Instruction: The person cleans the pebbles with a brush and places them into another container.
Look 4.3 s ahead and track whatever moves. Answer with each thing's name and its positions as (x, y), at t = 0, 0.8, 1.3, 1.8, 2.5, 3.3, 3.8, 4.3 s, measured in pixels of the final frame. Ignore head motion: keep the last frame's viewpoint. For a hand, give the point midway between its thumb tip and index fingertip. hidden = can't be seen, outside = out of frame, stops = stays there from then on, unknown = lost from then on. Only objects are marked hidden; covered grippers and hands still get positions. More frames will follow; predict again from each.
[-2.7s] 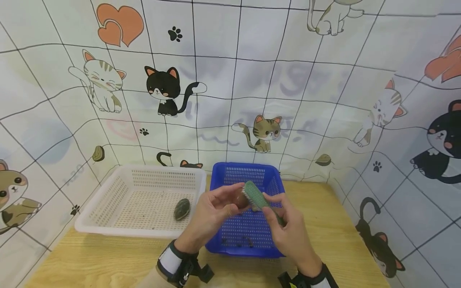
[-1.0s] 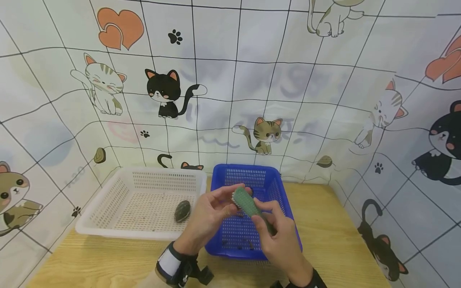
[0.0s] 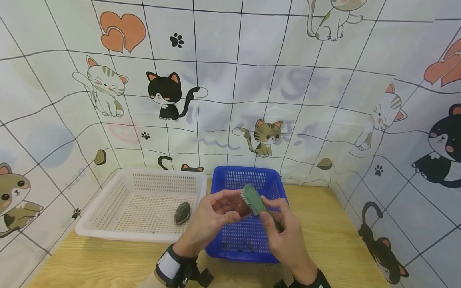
green scrubbing brush: (258, 205) (259, 205) (256, 206) (275, 196) stops
reddish-brown pebble: (243, 208) (243, 208) (243, 209) (237, 199) (183, 183) (169, 201) (162, 209) hidden
left hand: (246, 202) (247, 200) (248, 202) (237, 190) (196, 180) (171, 201) (167, 205) (204, 184)
right hand: (263, 209) (263, 208) (261, 210) (280, 200) stops

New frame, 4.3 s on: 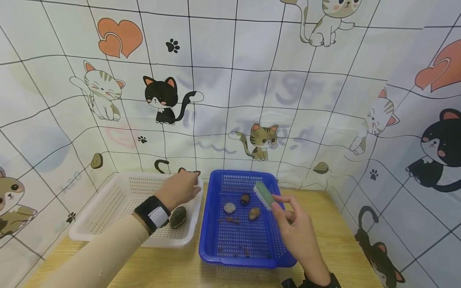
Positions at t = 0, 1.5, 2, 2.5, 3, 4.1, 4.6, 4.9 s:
green scrubbing brush: (269, 200) (279, 195) (280, 194) (279, 195) (280, 193) (262, 198) (251, 207) (252, 206)
yellowish-tan pebble: (254, 214) hidden hidden hidden hidden (241, 200) (239, 209) (240, 209)
left hand: (200, 188) (257, 216) (258, 215) (253, 221) (256, 217) (245, 199) (244, 206) (244, 205)
right hand: (274, 201) (285, 197) (286, 196) (284, 196) (286, 195) (269, 201) (256, 209) (257, 209)

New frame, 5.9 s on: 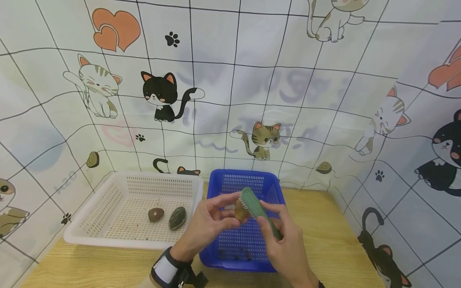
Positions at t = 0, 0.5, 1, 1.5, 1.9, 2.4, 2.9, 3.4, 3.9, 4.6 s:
yellowish-tan pebble: (241, 210) (237, 204) (241, 210) (236, 203) (239, 209) (231, 200) (236, 210) (232, 200) (240, 209) (237, 205)
left hand: (245, 208) (241, 201) (246, 207) (240, 200) (242, 203) (235, 196) (241, 202) (236, 196) (243, 202) (241, 201)

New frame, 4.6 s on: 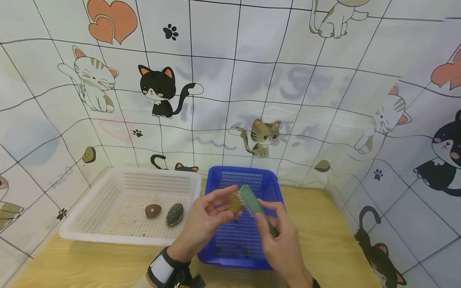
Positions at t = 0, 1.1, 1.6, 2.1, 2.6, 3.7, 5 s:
green scrubbing brush: (255, 207) (253, 208) (249, 208) (245, 209) (252, 206) stops
right hand: (259, 210) (257, 212) (255, 214) stops

